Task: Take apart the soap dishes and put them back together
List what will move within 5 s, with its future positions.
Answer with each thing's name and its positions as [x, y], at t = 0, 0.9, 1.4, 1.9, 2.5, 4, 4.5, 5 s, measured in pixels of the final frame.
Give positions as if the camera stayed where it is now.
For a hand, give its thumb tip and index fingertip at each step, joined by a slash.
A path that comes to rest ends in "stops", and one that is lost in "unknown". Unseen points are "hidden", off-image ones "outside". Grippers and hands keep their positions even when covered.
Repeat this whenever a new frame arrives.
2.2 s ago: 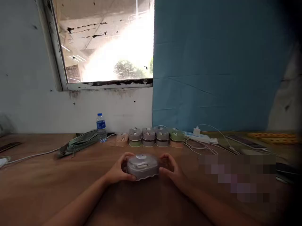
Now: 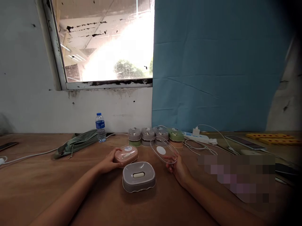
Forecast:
gray soap dish shell: [139, 177] [140, 175] [129, 166] [111, 147] [136, 162] [111, 142] stops
clear soap dish lid: [164, 151] [162, 154] [160, 158] [148, 174] [145, 182] stops
cream soap dish tray: [139, 175] [138, 173] [129, 176] [114, 156] [135, 161] [159, 162] stops
water bottle with blue label: [101, 128] [101, 128] [101, 128] [101, 128] [101, 128] [101, 126] [87, 131] [71, 137]
right hand: [173, 151]/[164, 158] [170, 155]/[165, 161] [169, 158]/[165, 164] [156, 169]/[152, 165] [152, 173]/[148, 174] [167, 156]/[167, 156] stops

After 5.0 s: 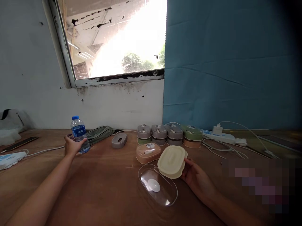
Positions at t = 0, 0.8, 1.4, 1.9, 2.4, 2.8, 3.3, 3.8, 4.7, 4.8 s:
clear soap dish lid: [157, 185] [157, 185] [157, 185] [137, 195] [104, 161] [104, 155] [104, 155] [101, 156] stops
cream soap dish tray: [172, 161] [172, 162] [173, 163] [173, 165] [173, 165] [173, 166] [173, 166] [170, 166] [139, 160] [130, 149]
left hand: [86, 138]/[70, 134] [119, 144]/[119, 140] [129, 149]/[130, 146] [124, 214]/[129, 225] [93, 165]/[95, 171] [92, 159]/[97, 161] [91, 159]/[99, 158] [149, 172]/[156, 167] [136, 180]/[138, 178] [127, 163]/[127, 163]
right hand: [183, 159]/[184, 159] [183, 159]/[184, 159] [183, 159]/[184, 158] [182, 160]/[182, 157] [181, 160]/[182, 159] [181, 160]/[182, 158] [182, 160]/[182, 158] [180, 161]/[181, 159] [171, 173]/[170, 177] [170, 174]/[171, 178]

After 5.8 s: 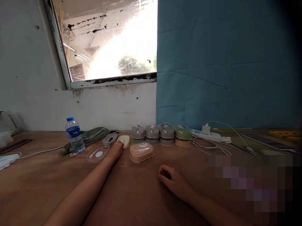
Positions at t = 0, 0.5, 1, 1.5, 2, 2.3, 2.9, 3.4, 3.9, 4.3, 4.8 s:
pink soap dish shell: [142, 153] [142, 153] [142, 152] [142, 175] stops
clear soap dish lid: [142, 148] [142, 148] [142, 147] [141, 168] [107, 139] [90, 141] [96, 151] [97, 154] stops
left hand: [122, 147]/[125, 147] [121, 146]/[124, 145] [143, 158]/[138, 144] [140, 182]/[138, 158] [111, 151]/[100, 136] [85, 153]/[89, 143] [84, 159]/[96, 153] [87, 160]/[97, 156] [95, 162]/[99, 157] stops
right hand: [161, 176]/[161, 179] [161, 177]/[160, 180] [160, 175]/[161, 179] [160, 178]/[157, 162] [162, 171]/[159, 165] [161, 171]/[158, 169] [163, 171]/[159, 170] [163, 169]/[160, 168] [163, 170]/[160, 168] [163, 171]/[160, 170] [162, 171]/[160, 171]

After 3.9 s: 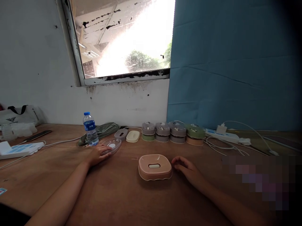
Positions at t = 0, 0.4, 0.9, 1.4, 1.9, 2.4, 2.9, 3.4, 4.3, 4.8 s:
pink soap dish shell: [155, 168] [155, 168] [155, 168] [155, 168] [155, 168] [155, 168] [155, 165] [157, 164] [156, 165] [150, 154]
cream soap dish tray: [154, 166] [154, 166] [154, 166] [154, 166] [154, 166] [154, 166] [155, 164] [156, 174] [152, 182] [151, 175]
left hand: [110, 154]/[113, 150] [111, 155]/[114, 151] [111, 155]/[115, 151] [111, 154]/[115, 150] [111, 155]/[114, 150] [130, 172]/[135, 158] [152, 173]/[153, 165] [150, 161]/[150, 164] [148, 176]/[151, 164] [140, 157]/[143, 153]
right hand: [176, 166]/[173, 164] [175, 166]/[172, 165] [175, 166]/[173, 166] [175, 166]/[173, 166] [175, 166]/[173, 167] [175, 168]/[172, 164] [171, 175]/[168, 158] [171, 179]/[167, 160] [169, 179]/[166, 155] [169, 175]/[167, 155]

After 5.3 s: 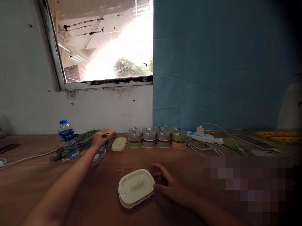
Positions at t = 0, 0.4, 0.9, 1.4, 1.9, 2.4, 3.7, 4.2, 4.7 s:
pink soap dish shell: [107, 134] [107, 137] [107, 138] [108, 138] [108, 138] [108, 139] [105, 141] [108, 139] hidden
left hand: [109, 138]/[109, 135] [110, 141]/[109, 139] [109, 143]/[109, 140] [109, 144]/[110, 141] [109, 143]/[109, 140] [110, 141]/[109, 137] [96, 153]/[96, 148] [113, 145]/[108, 136] unknown

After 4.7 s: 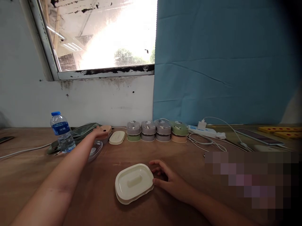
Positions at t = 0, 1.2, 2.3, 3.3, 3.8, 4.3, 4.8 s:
cream soap dish tray: [134, 183] [134, 183] [119, 161] [118, 134] stops

